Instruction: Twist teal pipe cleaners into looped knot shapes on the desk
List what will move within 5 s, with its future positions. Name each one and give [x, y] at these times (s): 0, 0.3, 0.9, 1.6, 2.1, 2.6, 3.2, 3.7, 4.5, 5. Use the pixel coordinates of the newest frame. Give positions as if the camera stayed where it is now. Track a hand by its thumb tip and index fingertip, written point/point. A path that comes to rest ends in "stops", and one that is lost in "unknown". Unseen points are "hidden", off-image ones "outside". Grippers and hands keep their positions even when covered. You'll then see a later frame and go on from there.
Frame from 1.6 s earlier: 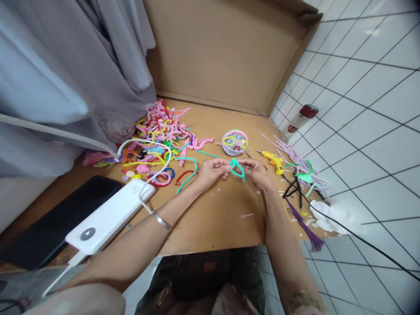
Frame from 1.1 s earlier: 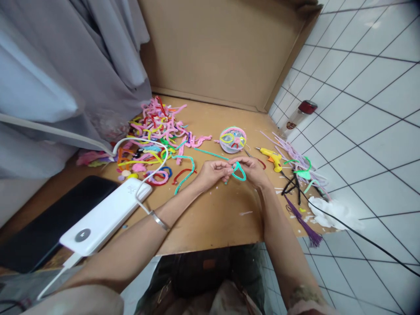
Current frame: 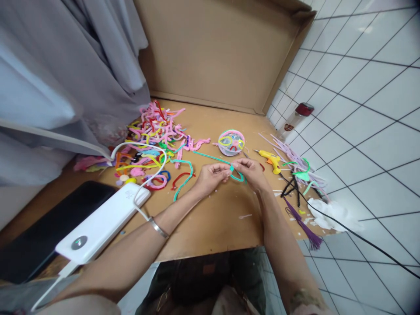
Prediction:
teal pipe cleaner loop: [236, 174] [237, 174] [238, 171] [236, 169] [227, 162] [227, 163] [226, 162] [228, 162] [228, 165] [227, 166]
left hand: [235, 173]/[231, 171] [237, 175]/[232, 173] [237, 173]/[231, 174] [234, 170]/[230, 170] [227, 163]/[222, 164] [227, 165]/[223, 158] [226, 163]/[222, 156] [222, 160]/[224, 157] [225, 163]/[225, 160] [226, 165]/[225, 161]
right hand: [231, 166]/[233, 167] [232, 165]/[236, 168] [236, 164]/[236, 164] [232, 165]/[233, 161] [226, 168]/[221, 158] [223, 172]/[222, 161] [224, 168]/[222, 165] [222, 167]/[225, 167] [221, 167]/[222, 168] [226, 162]/[227, 164]

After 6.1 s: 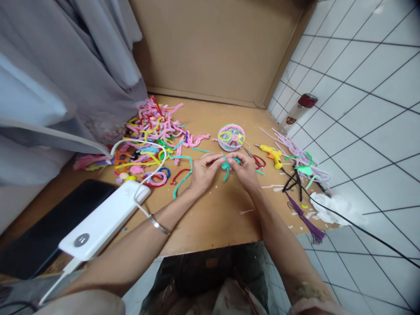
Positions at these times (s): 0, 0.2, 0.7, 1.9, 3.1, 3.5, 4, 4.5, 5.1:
teal pipe cleaner loop: [227, 165] [227, 165] [222, 158] [218, 164] [225, 159] [225, 160] [225, 159] [223, 165] [223, 168]
left hand: [225, 160]/[225, 158] [224, 160]/[226, 160] [217, 153]/[216, 154] [219, 154]/[215, 161] [218, 151]/[218, 162] [221, 159]/[218, 171] [221, 157]/[221, 158] [226, 160]/[222, 158] [227, 162]/[225, 161]
right hand: [224, 158]/[226, 160] [224, 159]/[226, 161] [216, 167]/[221, 168] [218, 163]/[218, 166] [219, 165]/[223, 165] [217, 167]/[221, 166] [219, 164]/[223, 165] [224, 158]/[227, 159] [224, 160]/[226, 162]

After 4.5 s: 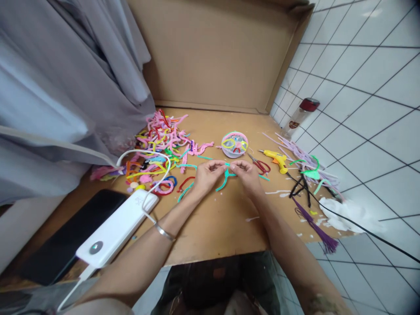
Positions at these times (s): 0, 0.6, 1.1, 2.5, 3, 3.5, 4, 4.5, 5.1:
teal pipe cleaner loop: [227, 172] [228, 175] [227, 175] [228, 163] [226, 160] [224, 158] [225, 159] [230, 169] [233, 172]
left hand: [230, 167]/[226, 165] [231, 169]/[229, 168] [229, 166]/[228, 167] [225, 161]/[223, 163] [226, 164]/[220, 170] [225, 163]/[218, 171] [225, 164]/[220, 171] [230, 173]/[220, 179] [234, 177]/[223, 182]
right hand: [228, 165]/[231, 166] [228, 167]/[230, 169] [227, 167]/[230, 169] [223, 168]/[227, 174] [225, 166]/[227, 176] [221, 174]/[218, 176] [219, 176]/[217, 178] [235, 164]/[231, 166] [232, 165]/[235, 164]

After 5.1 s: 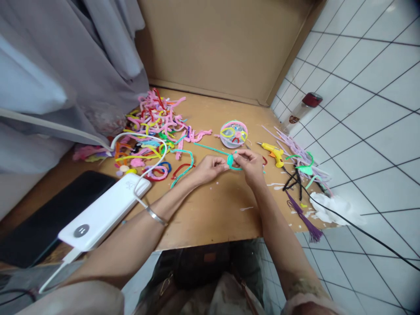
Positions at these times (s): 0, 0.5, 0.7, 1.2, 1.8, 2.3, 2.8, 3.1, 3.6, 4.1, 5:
teal pipe cleaner loop: [231, 162] [231, 162] [230, 163] [231, 165] [232, 165] [230, 161] [228, 158] [228, 156] [230, 157] [229, 159] [225, 153]
left hand: [231, 167]/[220, 171] [234, 162]/[227, 166] [236, 161]/[226, 165] [233, 162]/[223, 167] [234, 162]/[226, 166] [232, 157]/[224, 164] [230, 154]/[222, 161] [228, 152]/[221, 160] [228, 154]/[222, 151] [225, 154]/[226, 158] [221, 147]/[217, 153]
right hand: [231, 154]/[233, 154] [230, 154]/[234, 153] [229, 155]/[231, 154] [232, 156]/[227, 153] [230, 155]/[229, 158] [227, 159]/[227, 159] [232, 163]/[224, 159] [224, 162]/[222, 157] [221, 161]/[225, 158] [220, 161]/[224, 160] [218, 161]/[222, 165]

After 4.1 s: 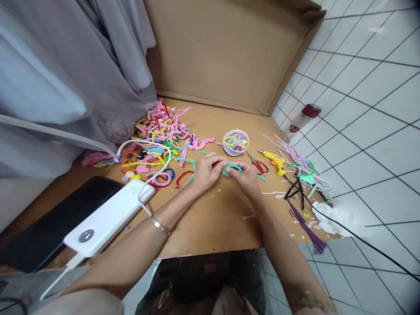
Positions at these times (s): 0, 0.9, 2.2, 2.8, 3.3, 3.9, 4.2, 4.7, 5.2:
left hand: [227, 162]/[229, 165] [224, 156]/[219, 161] [230, 161]/[224, 160] [229, 162]/[228, 159] [226, 160]/[228, 162] [228, 157]/[226, 160] [230, 160]/[226, 163] [233, 162]/[228, 165] [227, 159]/[223, 160]
right hand: [222, 169]/[226, 168] [220, 169]/[224, 173] [223, 166]/[227, 168] [225, 166]/[227, 166] [224, 165]/[227, 167] [229, 163]/[229, 163] [227, 164]/[229, 165] [228, 163]/[230, 168] [229, 170]/[227, 170]

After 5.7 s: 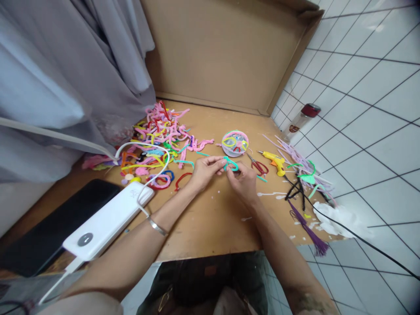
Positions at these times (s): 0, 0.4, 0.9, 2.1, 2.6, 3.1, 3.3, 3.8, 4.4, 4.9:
teal pipe cleaner loop: [230, 164] [231, 166] [228, 168] [230, 175] [230, 174] [229, 175] [229, 174] [229, 174] [228, 172] [227, 167]
left hand: [230, 161]/[227, 163] [231, 163]/[227, 165] [227, 164]/[221, 171] [232, 170]/[224, 176] [232, 169]/[226, 175] [232, 169]/[226, 174] [232, 168]/[225, 173] [232, 167]/[224, 173] [229, 166]/[223, 170] [229, 164]/[226, 168]
right hand: [228, 168]/[227, 173] [227, 169]/[227, 175] [230, 165]/[227, 163] [231, 168]/[229, 171] [232, 167]/[229, 171] [230, 167]/[228, 172] [230, 167]/[226, 171] [230, 168]/[224, 168] [229, 173]/[223, 167] [229, 166]/[226, 164]

